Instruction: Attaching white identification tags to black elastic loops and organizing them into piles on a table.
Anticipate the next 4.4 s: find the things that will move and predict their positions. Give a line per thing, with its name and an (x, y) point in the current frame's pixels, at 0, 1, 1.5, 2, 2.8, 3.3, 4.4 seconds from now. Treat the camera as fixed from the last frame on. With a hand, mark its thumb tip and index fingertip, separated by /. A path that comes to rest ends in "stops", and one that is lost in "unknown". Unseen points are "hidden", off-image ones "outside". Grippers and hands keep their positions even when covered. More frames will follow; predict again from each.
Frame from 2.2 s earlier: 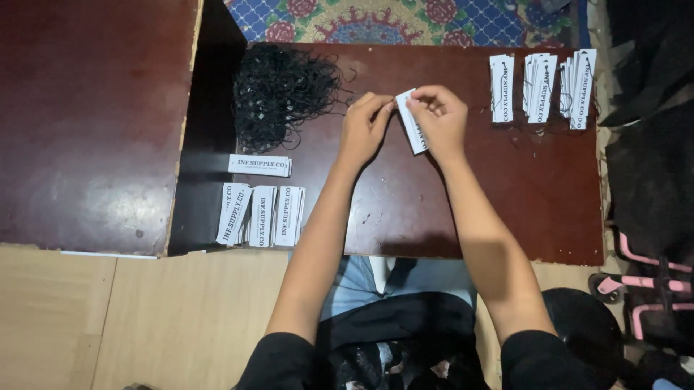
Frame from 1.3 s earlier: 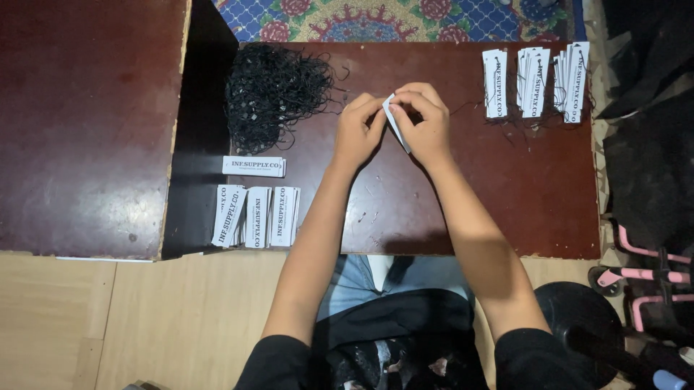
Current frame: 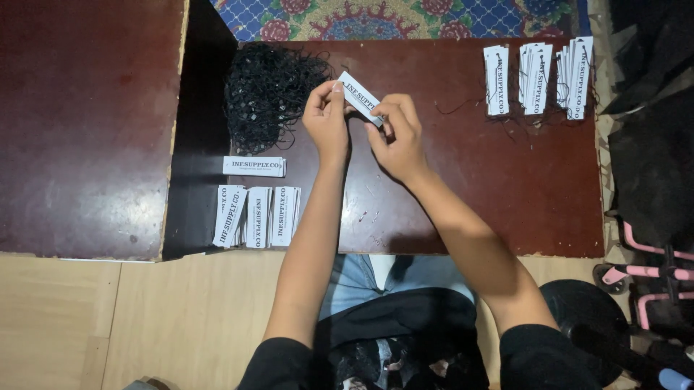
white printed tag: (361, 99) (508, 71) (500, 76) stops
black elastic loop: (346, 100) (512, 65) (504, 69) (504, 78) stops
left hand: (339, 86)/(338, 82) (356, 90)/(360, 89) (358, 89)/(358, 86) (370, 105)/(369, 103) (370, 102)/(366, 96) (301, 106)/(286, 88) (313, 106)/(307, 98)
right hand: (371, 121)/(376, 116) (499, 88)/(509, 80) (490, 97)/(504, 85) (436, 88)/(441, 81) (387, 119)/(386, 108) stops

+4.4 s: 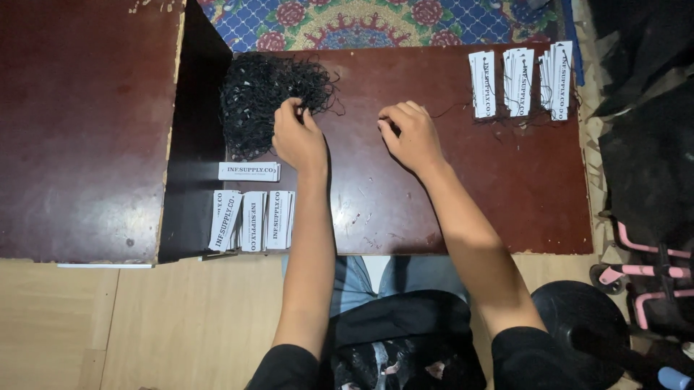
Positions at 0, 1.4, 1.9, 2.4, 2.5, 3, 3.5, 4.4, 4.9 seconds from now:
black elastic loop: hidden hidden (281, 101) (372, 122) (377, 119) (376, 115) (401, 114) (382, 116) (379, 115)
left hand: (306, 113)/(300, 105) (292, 99)/(280, 81) (288, 107)/(279, 88) (359, 107)/(352, 80) (371, 110)/(361, 79) (372, 112)/(364, 80) (383, 116)/(381, 121) (366, 105)/(373, 115) (369, 104)/(374, 93)
right hand: (382, 122)/(380, 118) (382, 121)/(381, 118) (382, 122)/(380, 118) (378, 123)/(375, 114) (378, 124)/(375, 112) (380, 118)/(376, 116) (433, 89)/(430, 90) (404, 110)/(407, 110) (351, 121)/(351, 121)

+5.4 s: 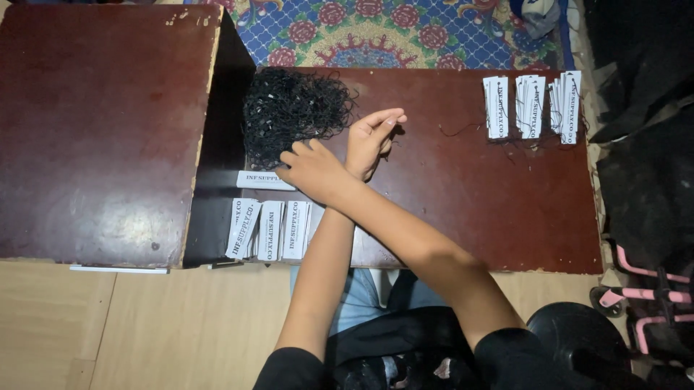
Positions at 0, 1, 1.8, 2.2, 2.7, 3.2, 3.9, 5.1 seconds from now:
white printed tag: (266, 180) (266, 178) (434, 94) (419, 117) (425, 123) (421, 125) (420, 130) (427, 131)
black elastic loop: (398, 128) (395, 130) (398, 124) (406, 117) (406, 121) (405, 122) (404, 125) (418, 124)
left hand: (393, 118)/(399, 110) (394, 118)/(401, 110) (392, 110)/(398, 100) (401, 118)/(401, 101) (404, 118)/(403, 112) (402, 118)/(405, 115) (400, 122)/(404, 121) (408, 124)/(413, 128)
right hand: (296, 173)/(285, 175) (291, 173)/(293, 182) (441, 110)/(443, 108) (427, 128)/(437, 127) (415, 125)/(422, 116) (412, 125)/(418, 118) (409, 130)/(417, 120) (420, 126)/(423, 129)

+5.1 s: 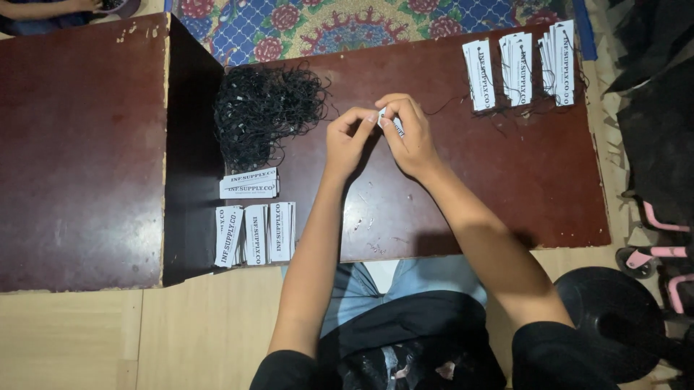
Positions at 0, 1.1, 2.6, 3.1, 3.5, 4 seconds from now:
white printed tag: (391, 121) (359, 114) (481, 73) stops
black elastic loop: (377, 117) (341, 118) (484, 67) (485, 67) (477, 66) (477, 66)
left hand: (375, 115)/(381, 118) (330, 104)/(333, 101) (341, 106)/(349, 107) (343, 106)/(351, 107) (359, 106)/(363, 107) (327, 110)/(323, 117)
right hand: (384, 116)/(388, 120) (369, 132)/(375, 121) (476, 95)/(490, 87) (475, 93)/(489, 81) (401, 105)/(400, 105) (291, 157)/(289, 161)

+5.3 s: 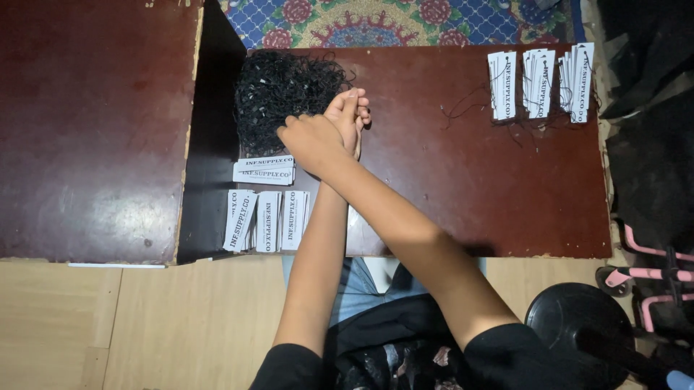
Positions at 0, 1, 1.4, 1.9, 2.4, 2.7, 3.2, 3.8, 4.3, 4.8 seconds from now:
white printed tag: (265, 169) (265, 169) (265, 169) (265, 169) (265, 169) (265, 169) (278, 123) (393, 85) (389, 120) (402, 112)
black elastic loop: hidden (383, 88) (383, 98) (382, 102) (381, 107) (382, 108) (382, 106) (388, 101) (382, 104) (386, 108)
left hand: (355, 92)/(362, 91) (369, 89)/(369, 72) (334, 86)/(343, 84) (365, 95)/(375, 95) (377, 99)/(385, 100) (377, 99)/(385, 100) (379, 98)/(388, 101) (386, 98)/(389, 95) (383, 102)/(386, 100) (389, 106)/(394, 102)
right hand: (298, 140)/(292, 142) (398, 90)/(392, 86) (418, 98)/(417, 98) (360, 118)/(353, 114) (293, 157)/(292, 165) (292, 157)/(292, 165) (308, 124)/(305, 125) (407, 106)/(416, 112) (404, 130)/(395, 120) (403, 119)/(404, 107)

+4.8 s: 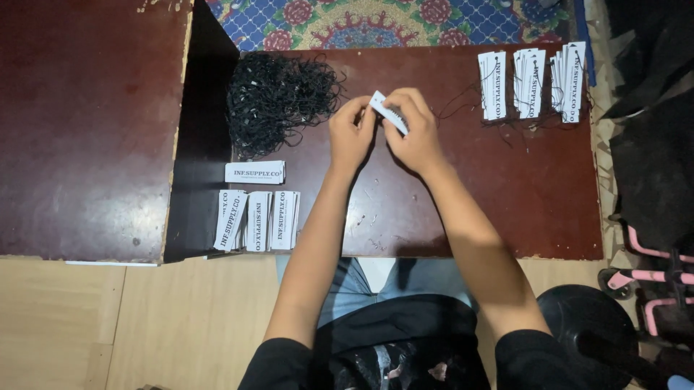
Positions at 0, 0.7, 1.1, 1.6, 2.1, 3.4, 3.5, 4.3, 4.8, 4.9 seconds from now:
white printed tag: (388, 113) (394, 112) (390, 111) (394, 108) (366, 121) (497, 65) (504, 67) (498, 80) stops
black elastic loop: (370, 108) (377, 109) (381, 110) (389, 114) (355, 107) (499, 57) (507, 60) (503, 74) stops
left hand: (373, 106)/(377, 103) (375, 109)/(382, 103) (379, 113)/(385, 106) (389, 117)/(398, 110) (351, 99)/(357, 99) (354, 97)/(361, 97) stops
right hand: (386, 120)/(385, 107) (388, 112)/(384, 101) (388, 111)/(386, 104) (393, 107)/(394, 109) (386, 129)/(390, 136) (485, 82)/(495, 74) (494, 84)/(504, 77) (492, 91)/(500, 89) (493, 99)/(498, 96) (494, 98)/(498, 94)

